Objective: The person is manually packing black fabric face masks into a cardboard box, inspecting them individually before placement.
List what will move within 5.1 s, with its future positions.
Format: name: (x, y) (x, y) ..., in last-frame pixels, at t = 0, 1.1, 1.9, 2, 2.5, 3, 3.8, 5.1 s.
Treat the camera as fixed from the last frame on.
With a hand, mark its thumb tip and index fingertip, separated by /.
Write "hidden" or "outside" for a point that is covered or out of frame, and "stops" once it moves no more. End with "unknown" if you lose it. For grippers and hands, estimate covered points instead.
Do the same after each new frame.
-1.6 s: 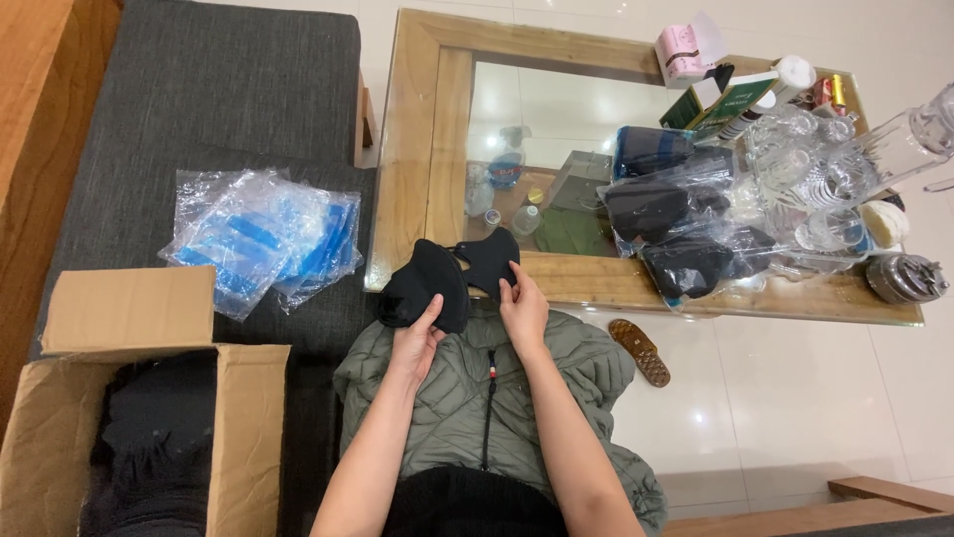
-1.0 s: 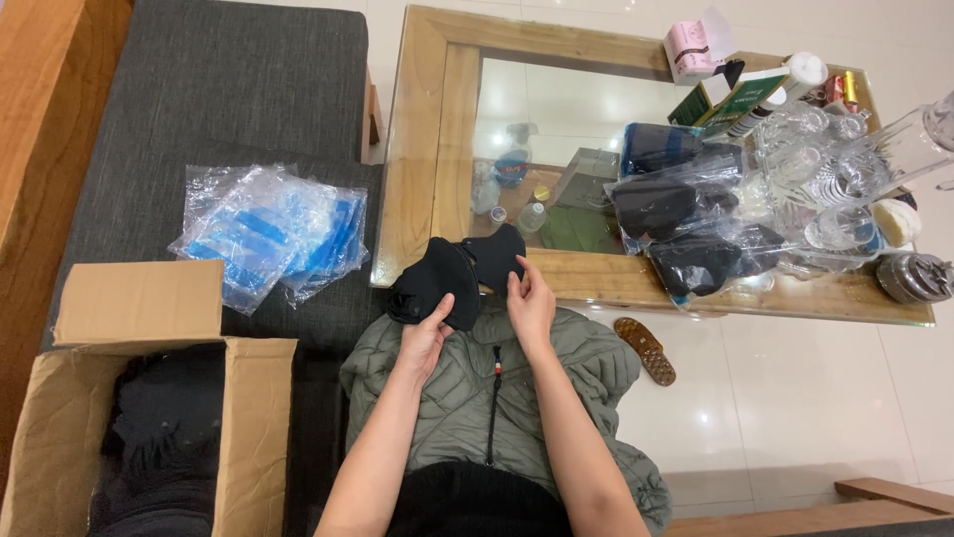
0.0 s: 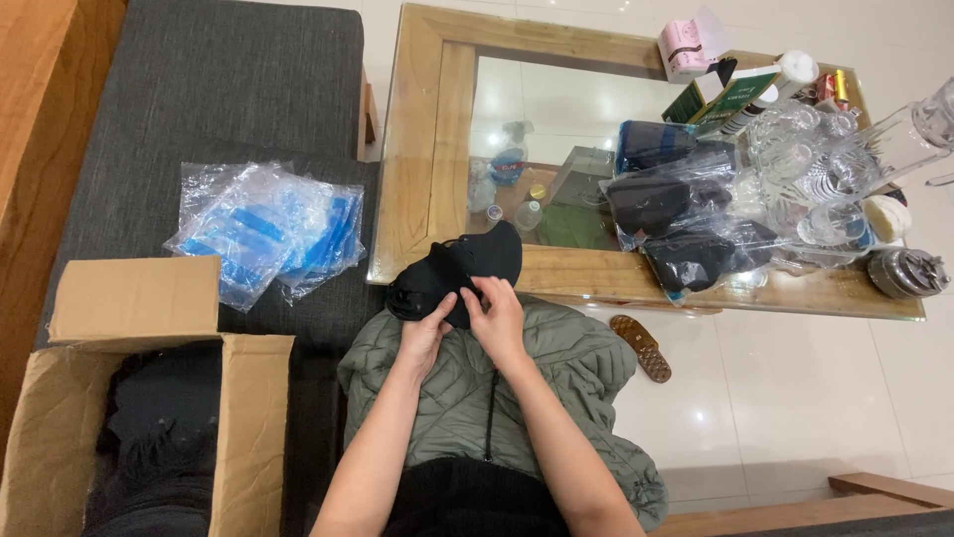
black fabric face mask: (444, 277) (453, 261) (500, 247) stops
right hand: (465, 289)/(467, 283) (467, 298)/(463, 290) (516, 273)/(520, 267) (517, 274)/(527, 260) (515, 273)/(515, 258) (515, 273)/(514, 257) (490, 259)/(481, 244) (466, 302)/(458, 297)

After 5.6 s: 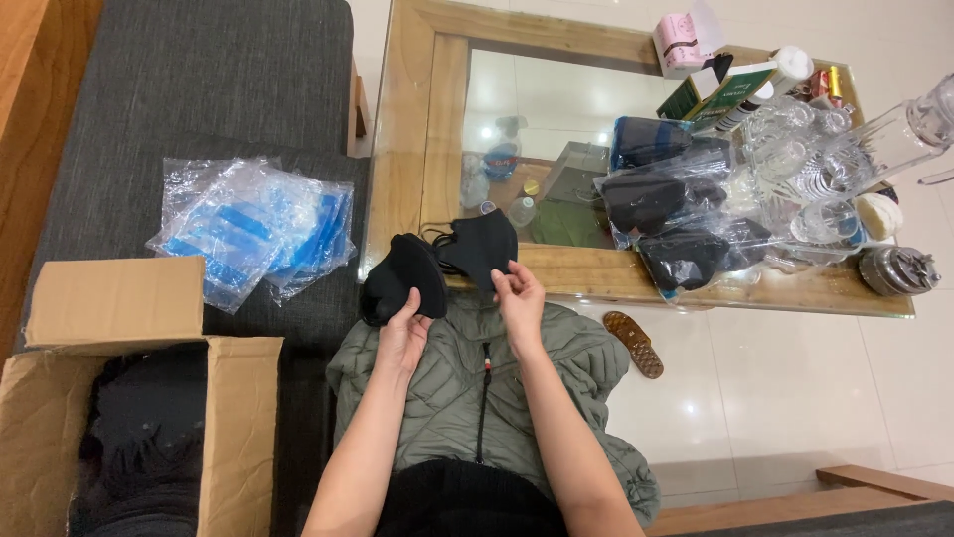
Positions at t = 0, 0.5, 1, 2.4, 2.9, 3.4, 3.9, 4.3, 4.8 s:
stack of black face masks: (404, 282) (412, 280) (418, 281) (422, 289) (418, 297) (411, 299) (413, 294) (407, 282) (416, 280)
black fabric face mask: hidden hidden hidden (434, 280) (435, 282) (436, 272) (439, 268) (491, 250) (491, 251)
left hand: (419, 294)/(413, 290) (428, 289)/(418, 282) (430, 288)/(422, 280) (442, 295)/(429, 281) (447, 297)/(431, 279) (439, 300)/(425, 287) (435, 297)/(423, 283) (422, 296)/(412, 286) (431, 294)/(420, 282)
right hand: (495, 273)/(501, 265) (501, 277)/(513, 256) (499, 274)/(505, 256) (455, 257)/(449, 238) (452, 272)/(453, 269) (458, 296)/(448, 291) (470, 284)/(465, 278) (508, 271)/(507, 272) (508, 273)/(522, 258)

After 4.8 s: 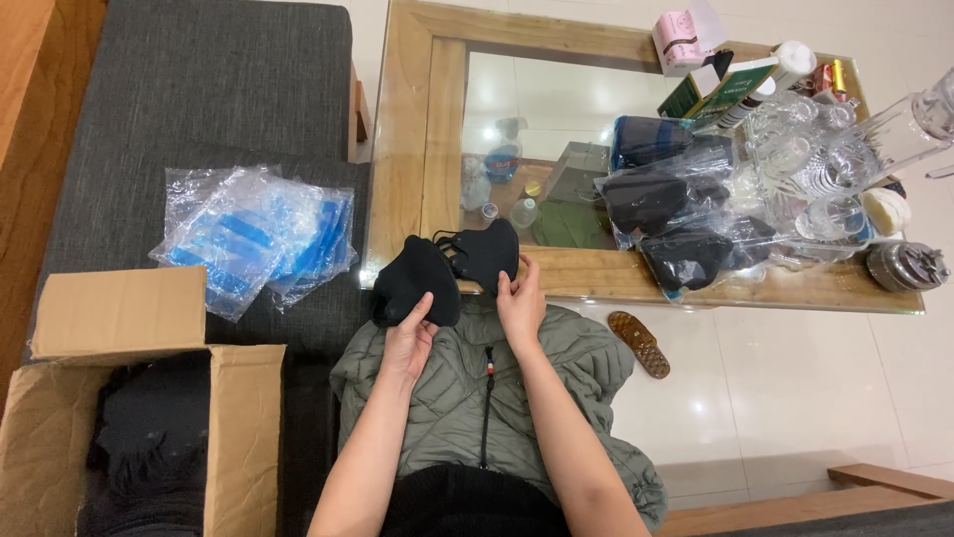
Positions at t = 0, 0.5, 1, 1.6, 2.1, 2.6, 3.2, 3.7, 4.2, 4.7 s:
black fabric face mask: hidden hidden hidden (426, 287) (427, 283) (435, 268) (482, 251) stops
right hand: (508, 275)/(522, 259) (504, 274)/(508, 258) (504, 275)/(509, 258) (459, 272)/(448, 253) (450, 281)/(451, 269) (457, 294)/(454, 290) (504, 265)/(504, 268) (506, 270)/(519, 256) (504, 269)/(508, 256) (505, 268)/(509, 255)

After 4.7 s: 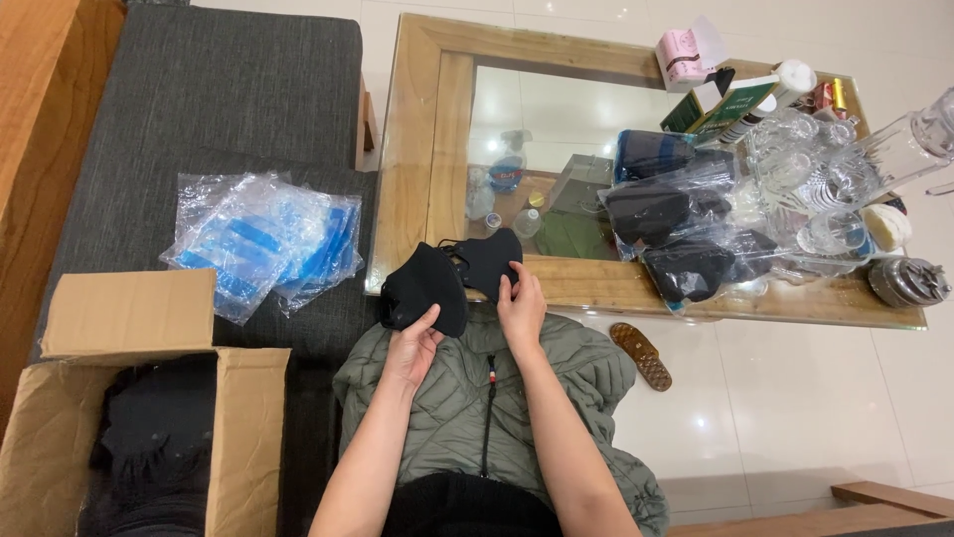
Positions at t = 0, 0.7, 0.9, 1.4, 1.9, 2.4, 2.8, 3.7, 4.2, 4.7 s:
stack of black face masks: (425, 291) (429, 293) (431, 295) (427, 299) (427, 302) (415, 301) (412, 306) (422, 291) stops
black fabric face mask: hidden hidden hidden (432, 292) (435, 291) (436, 274) (429, 278) (494, 259) (494, 259) (502, 255)
right hand: (508, 277)/(512, 264) (507, 277)/(510, 261) (482, 269)/(477, 254) (455, 270)/(450, 249) (462, 281)/(464, 263) (454, 305)/(454, 300) (463, 294)/(459, 294) (509, 281)/(525, 265) (507, 280)/(515, 264) (507, 280)/(515, 264)

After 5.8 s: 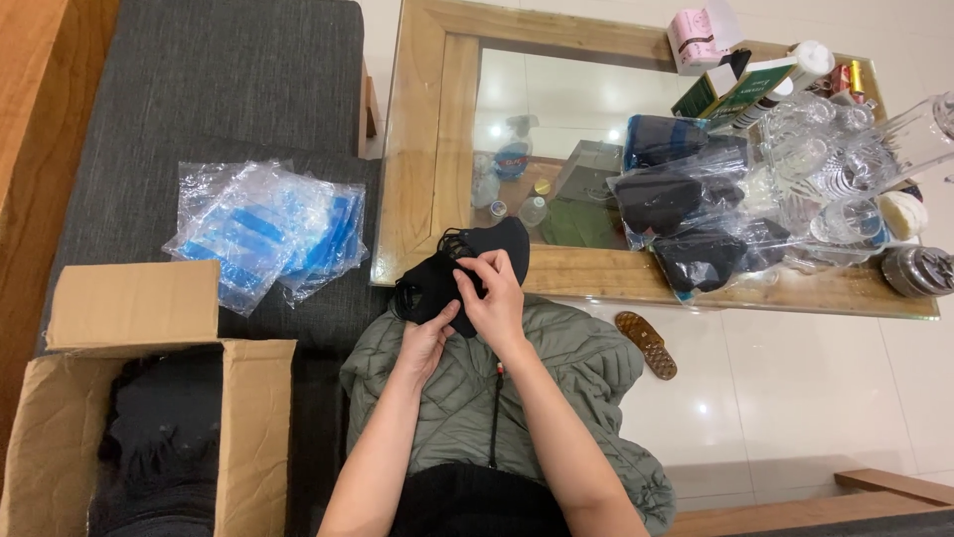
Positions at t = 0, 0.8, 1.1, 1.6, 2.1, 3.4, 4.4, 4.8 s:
black fabric face mask: (443, 283) (466, 249) (498, 250) stops
left hand: (460, 300)/(444, 282) (433, 293)/(422, 282) (430, 294)/(419, 282) (436, 293)/(425, 283) (439, 293)/(428, 280) (448, 298)/(433, 280) (455, 298)/(440, 283) (445, 298)/(432, 282)
right hand: (459, 272)/(457, 262) (492, 275)/(494, 270) (511, 276)/(515, 270) (513, 278)/(527, 256) (511, 278)/(516, 258) (509, 275)/(514, 253) (466, 289)/(467, 284) (472, 290)/(466, 286)

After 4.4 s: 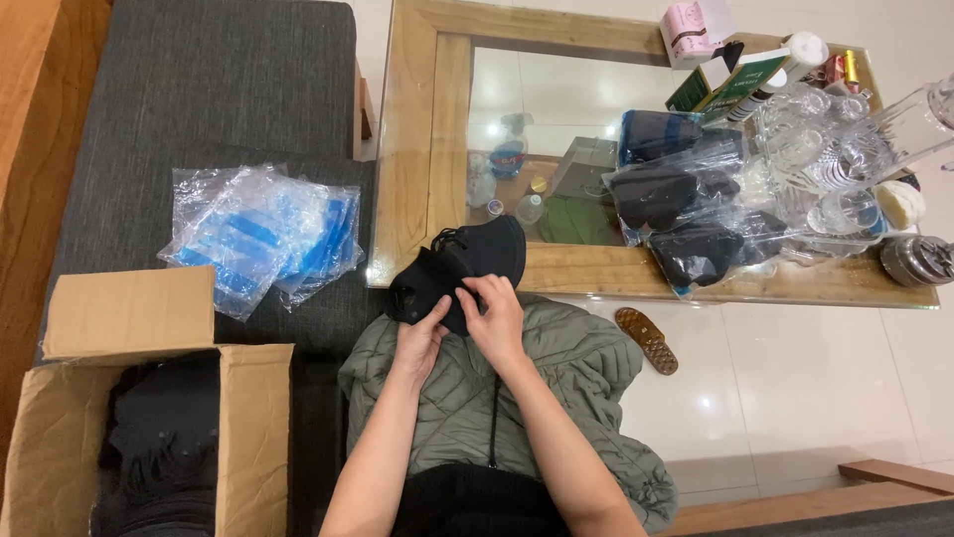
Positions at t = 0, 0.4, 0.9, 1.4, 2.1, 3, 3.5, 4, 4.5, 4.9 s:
black fabric face mask: (444, 276) (434, 273) (492, 248) (495, 247) (497, 245) (497, 245) (497, 245) (497, 245) (497, 245) hidden
black fabric face mask: hidden hidden hidden hidden hidden hidden (437, 286) (441, 274) (475, 240) (494, 249)
left hand: (449, 298)/(434, 284) (440, 298)/(426, 283) (427, 295)/(416, 284) (432, 294)/(419, 280) (437, 300)/(422, 284) (445, 303)/(429, 285) (460, 306)/(444, 286) (451, 302)/(437, 289) (431, 295)/(419, 285) (432, 295)/(419, 286)
right hand: (459, 290)/(460, 284) (465, 290)/(459, 286) (509, 276)/(508, 272) (501, 275)/(512, 256) (499, 275)/(510, 254) (494, 267)/(497, 249) (455, 269)/(451, 255) (459, 298)/(459, 294) (493, 274)/(493, 275) (507, 274)/(520, 261)

